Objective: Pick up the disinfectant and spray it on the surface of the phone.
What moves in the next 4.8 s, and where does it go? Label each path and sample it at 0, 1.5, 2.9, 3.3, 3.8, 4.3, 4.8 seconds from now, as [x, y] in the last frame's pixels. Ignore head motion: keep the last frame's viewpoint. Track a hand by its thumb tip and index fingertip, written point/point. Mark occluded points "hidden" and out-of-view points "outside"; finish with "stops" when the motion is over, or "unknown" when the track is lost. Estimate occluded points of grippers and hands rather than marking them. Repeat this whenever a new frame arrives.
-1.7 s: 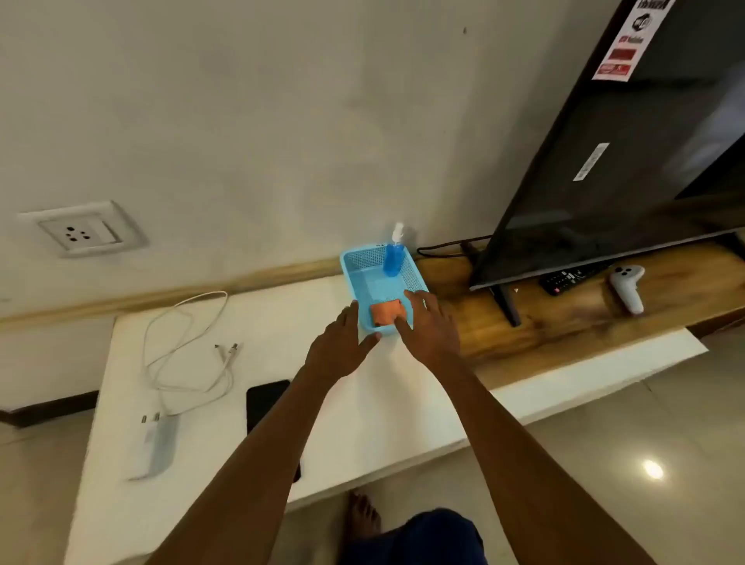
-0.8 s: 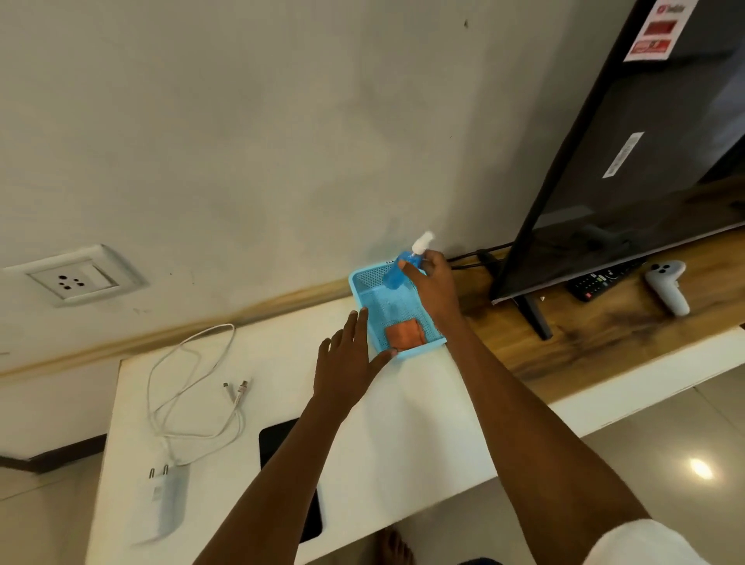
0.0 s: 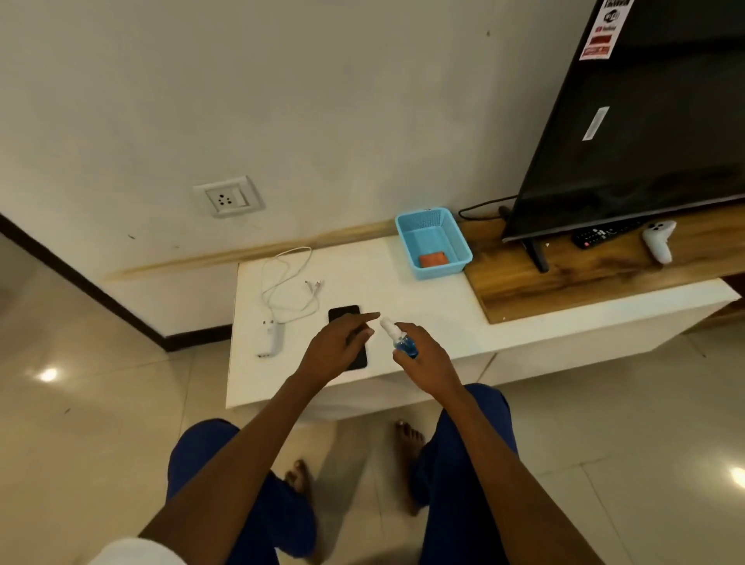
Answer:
blue spray bottle: [402, 340] [433, 338] [446, 305] [422, 315] [400, 329] [377, 318] [363, 319]
small clear bottle cap: [387, 323] [388, 305] [397, 287] stops
black smartphone: [347, 337] [347, 337] [347, 337] [347, 337] [348, 333] [349, 318] [351, 315]
left hand: [370, 331]/[379, 317] [384, 310]/[379, 307] [389, 299]/[386, 287] [367, 358]/[319, 349] [366, 361]/[325, 350] [341, 342]/[321, 313] [339, 343]/[318, 315]
right hand: [393, 350]/[394, 328] [415, 322]/[423, 306] [432, 303]/[449, 285] [407, 310]/[429, 275] [386, 327]/[389, 299] [364, 313]/[367, 287] [352, 315]/[353, 296]

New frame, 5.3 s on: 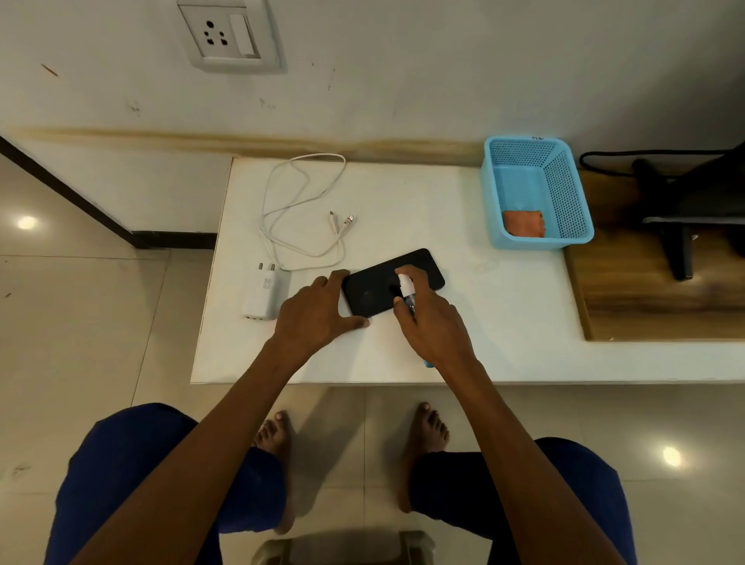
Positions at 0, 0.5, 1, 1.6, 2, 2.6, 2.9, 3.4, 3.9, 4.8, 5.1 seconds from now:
blue spray bottle: [413, 311] [407, 305] [441, 296] [448, 296] [515, 283] [567, 276] [568, 267] [498, 259] [439, 264] [420, 241] [406, 266]
small clear bottle cap: [485, 269] [485, 269] [485, 269] [485, 269] hidden hidden hidden [450, 209] [415, 197] [394, 206] [391, 210]
left hand: [370, 317]/[344, 269] [369, 316]/[342, 268] [370, 315]/[345, 268] [370, 316]/[343, 266] [409, 294]/[390, 256] [497, 273]/[482, 250] [501, 261]/[489, 251] [437, 206]/[441, 197] [409, 203]/[409, 189] [382, 199]/[384, 196] [384, 202]/[386, 199]
right hand: [397, 297]/[404, 270] [396, 297]/[403, 271] [428, 281]/[438, 253] [430, 277]/[447, 244] [493, 274]/[523, 243] [552, 272]/[584, 248] [555, 265]/[584, 245] [496, 259]/[511, 228] [428, 258]/[442, 223] [411, 247]/[416, 214] [396, 249]/[400, 220]

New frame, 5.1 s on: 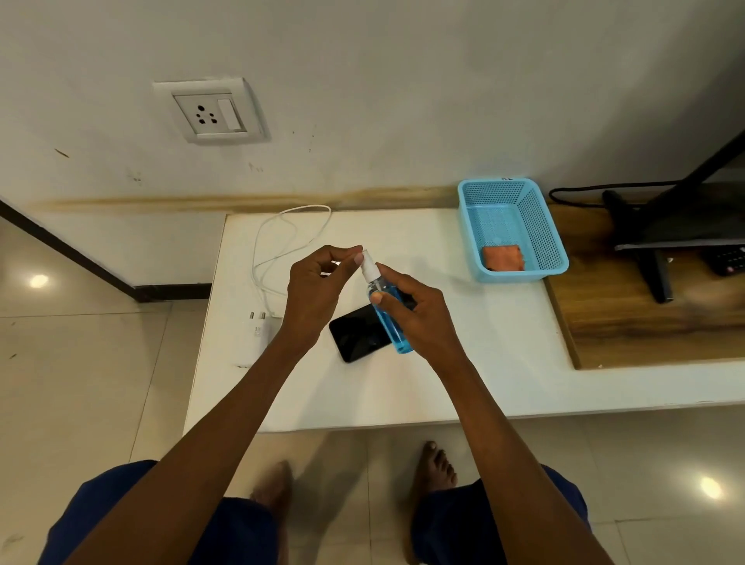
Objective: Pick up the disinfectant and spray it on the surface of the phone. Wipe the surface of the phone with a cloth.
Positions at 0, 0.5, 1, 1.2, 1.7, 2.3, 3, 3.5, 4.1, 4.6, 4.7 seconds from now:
blue spray bottle: [388, 308] [427, 306] [536, 253] [552, 203] [521, 193] stops
small clear bottle cap: [365, 259] [418, 255] [571, 206] [586, 158] [548, 158] stops
orange cloth: [503, 257] [503, 257] [503, 257] [503, 257] [503, 257] [503, 257] [503, 230] [415, 304] [374, 310] stops
left hand: [360, 251]/[362, 248] [387, 253]/[391, 235] [478, 286]/[468, 250] [491, 297]/[472, 253] [494, 299]/[472, 251] [478, 282]/[462, 238] [412, 271]/[415, 245] [339, 357]/[316, 299] [350, 362]/[320, 314] [352, 361]/[324, 322] [353, 361]/[324, 322]
right hand: [375, 293]/[378, 265] [417, 283]/[423, 264] [545, 234]/[559, 225] [559, 190]/[573, 181] [526, 181]/[544, 170] [522, 215]/[524, 210] [513, 220]/[514, 215] [422, 309]/[421, 289] [386, 339]/[374, 311] [377, 340]/[371, 308] [381, 341]/[373, 305]

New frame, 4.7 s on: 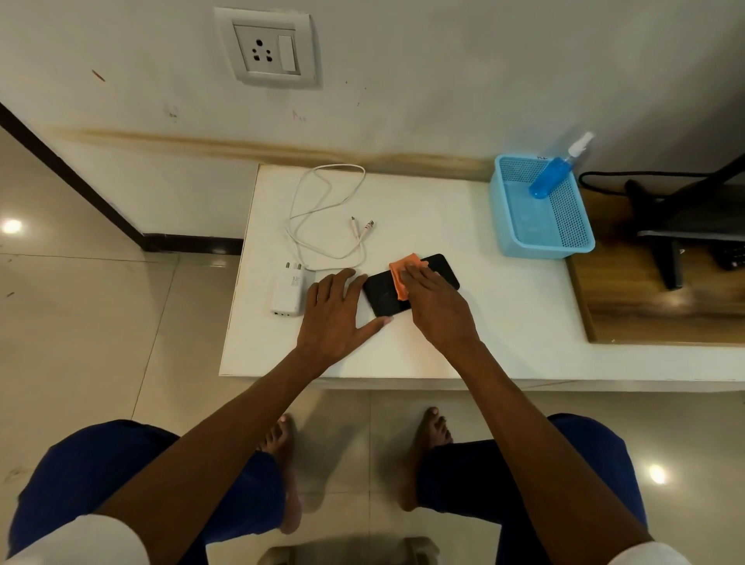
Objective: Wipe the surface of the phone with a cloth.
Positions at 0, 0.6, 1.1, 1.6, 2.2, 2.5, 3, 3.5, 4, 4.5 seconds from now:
orange cloth: [407, 275] [404, 273] [412, 268] [378, 282] [402, 297] [439, 285] [450, 267] [417, 262] [432, 259] [453, 285]
right hand: [411, 302]/[406, 266] [410, 302]/[400, 277] [412, 294]/[408, 266] [383, 309]/[370, 288] [417, 323]/[402, 302] [446, 311]/[436, 285] [447, 287]/[443, 263] [415, 285]/[408, 265] [425, 277]/[421, 257] [460, 305]/[450, 284]

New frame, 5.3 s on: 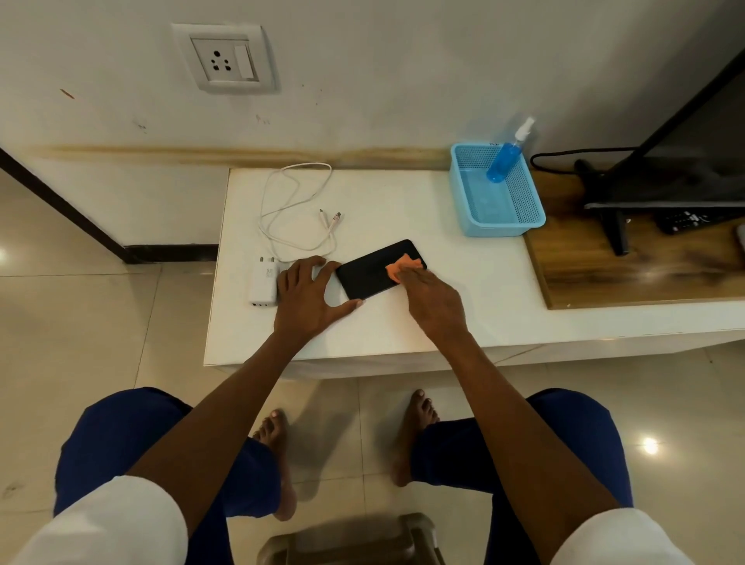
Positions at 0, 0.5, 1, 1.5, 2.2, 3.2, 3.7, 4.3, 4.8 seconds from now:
black smartphone: [381, 270] [381, 270] [381, 270] [381, 270] [381, 270] [408, 281] [411, 282] [394, 299] [388, 303]
orange cloth: [404, 267] [403, 241] [354, 264] [411, 266] [406, 271] [439, 284] [447, 284] [430, 280] [397, 278]
left hand: [358, 299]/[334, 266] [357, 299]/[334, 265] [359, 299]/[332, 266] [358, 299]/[334, 267] [359, 299]/[332, 267] [401, 333]/[397, 308] [392, 295]/[391, 235] [362, 321]/[351, 273] [362, 332]/[343, 289]
right hand: [412, 291]/[399, 268] [398, 253]/[387, 244] [362, 287]/[348, 269] [413, 286]/[406, 266] [426, 273]/[413, 261] [454, 293]/[448, 279] [464, 295]/[451, 277] [438, 291]/[430, 275] [395, 299]/[388, 281]

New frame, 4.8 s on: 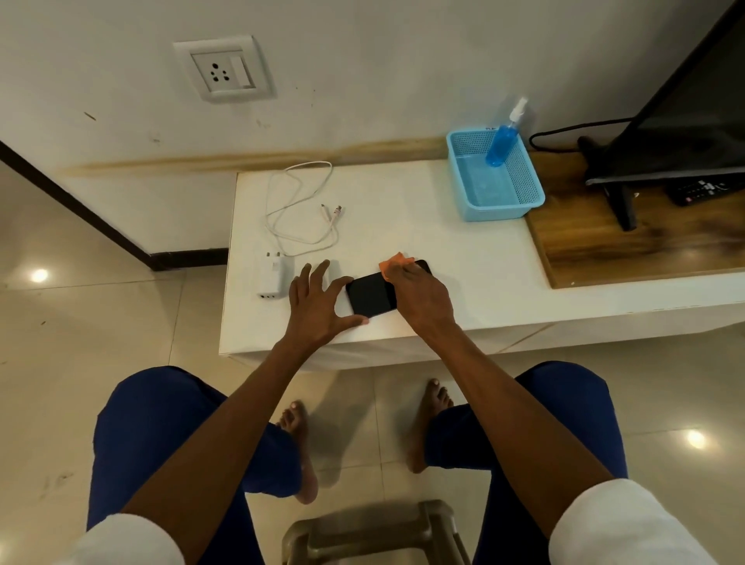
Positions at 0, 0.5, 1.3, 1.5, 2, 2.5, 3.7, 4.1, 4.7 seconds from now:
orange cloth: [396, 264] [413, 258] [402, 291] [374, 302] [427, 285] [417, 257] [410, 293] [422, 261] [352, 291]
right hand: [395, 285]/[388, 268] [408, 280]/[405, 259] [408, 323]/[400, 294] [382, 330]/[371, 307] [430, 312]/[425, 288] [413, 277]/[414, 257] [421, 317]/[406, 294] [425, 280]/[419, 265] [357, 315]/[342, 300]

